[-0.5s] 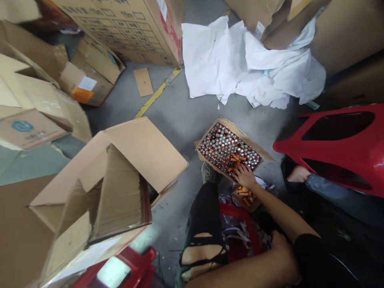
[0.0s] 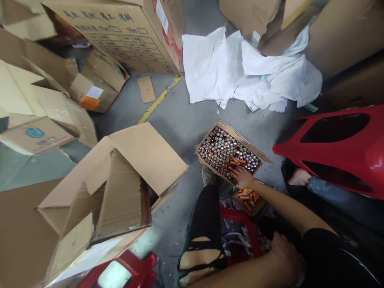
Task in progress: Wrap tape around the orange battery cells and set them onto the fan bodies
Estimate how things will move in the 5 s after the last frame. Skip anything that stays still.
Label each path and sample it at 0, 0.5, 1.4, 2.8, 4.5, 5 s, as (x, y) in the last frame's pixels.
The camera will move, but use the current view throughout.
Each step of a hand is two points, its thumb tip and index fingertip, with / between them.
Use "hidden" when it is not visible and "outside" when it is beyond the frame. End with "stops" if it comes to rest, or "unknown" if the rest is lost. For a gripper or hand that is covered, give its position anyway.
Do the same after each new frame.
left hand: (302, 281)/(298, 258) (302, 268)/(297, 251) (303, 264)/(305, 256) (303, 260)/(303, 261) unknown
right hand: (235, 183)/(229, 173) (233, 178)/(227, 174) (232, 177)/(227, 177) (234, 175)/(234, 175) (230, 176)/(228, 167) (230, 174)/(228, 167)

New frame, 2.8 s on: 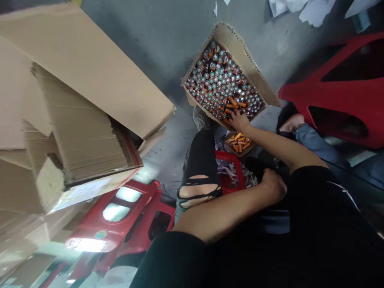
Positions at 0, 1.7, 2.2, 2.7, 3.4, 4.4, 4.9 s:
right hand: (231, 119)/(230, 120) (225, 120)/(224, 111) (226, 119)/(225, 111) (228, 119)/(226, 120) (250, 151)/(244, 150) (235, 117)/(236, 116) (232, 117)/(233, 118)

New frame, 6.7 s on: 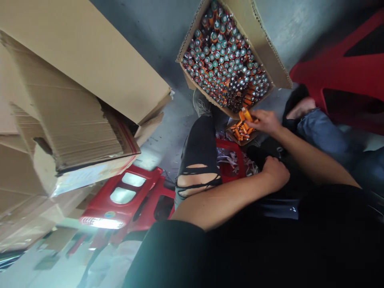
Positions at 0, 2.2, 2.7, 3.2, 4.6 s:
handful of orange battery cells: hidden hidden (257, 88) (268, 87) hidden
left hand: (282, 172)/(280, 173) (265, 172)/(270, 165) unknown
right hand: (245, 122)/(244, 116) (246, 91)/(250, 83) (251, 91)/(250, 85) (259, 90)/(261, 85) unknown

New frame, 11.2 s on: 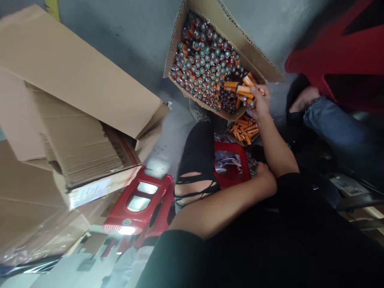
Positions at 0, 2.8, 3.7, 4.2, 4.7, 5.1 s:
small cardboard tray: (245, 130) (265, 194) (238, 251) stops
left hand: (274, 183)/(279, 179) (288, 248)/(256, 260) outside outside outside outside
right hand: (251, 88)/(252, 88) (300, 287)/(297, 259) unknown

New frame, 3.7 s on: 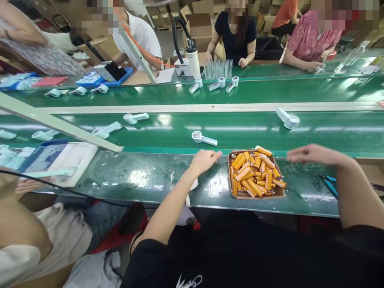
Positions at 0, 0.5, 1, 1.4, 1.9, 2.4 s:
pale blue fan body: (203, 139) (176, 154) (157, 170) (149, 172) stops
pale blue fan body: (287, 119) (281, 103) (163, 169) (160, 171) stops
left hand: (220, 152)/(217, 156) (172, 155)/(169, 142) (151, 170)/(153, 154) (176, 184)/(184, 175) (197, 192)/(198, 186) (193, 191)/(193, 187)

